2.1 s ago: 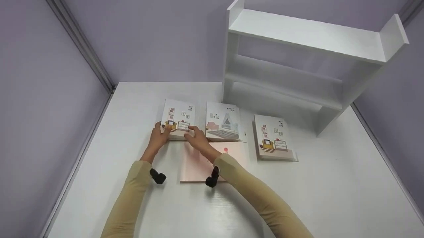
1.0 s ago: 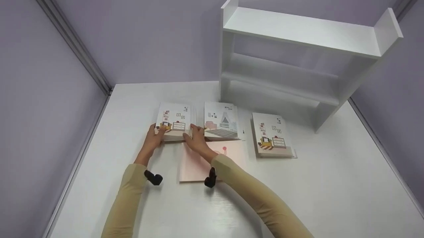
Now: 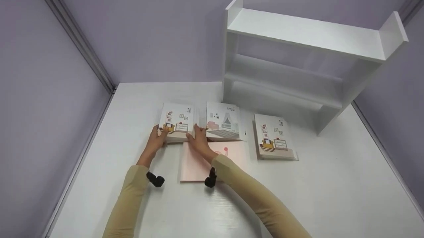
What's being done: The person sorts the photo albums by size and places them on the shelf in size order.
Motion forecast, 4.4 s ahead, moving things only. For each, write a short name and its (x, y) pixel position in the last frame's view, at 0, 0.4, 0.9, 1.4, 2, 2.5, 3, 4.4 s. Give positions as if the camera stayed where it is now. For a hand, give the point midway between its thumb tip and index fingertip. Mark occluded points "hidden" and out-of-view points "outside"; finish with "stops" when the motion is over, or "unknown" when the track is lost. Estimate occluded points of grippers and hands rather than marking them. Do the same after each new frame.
white photo album with yellow armchair illustration: (178, 122) (177, 120) (176, 116) (181, 115) (185, 114) (188, 113) (193, 113) (201, 113)
left hand: (166, 124) (165, 123) (164, 120) (168, 119) (173, 118) (177, 119) (181, 120) (189, 121)
right hand: (193, 127) (192, 127) (191, 124) (195, 122) (199, 120) (203, 121) (207, 122) (215, 124)

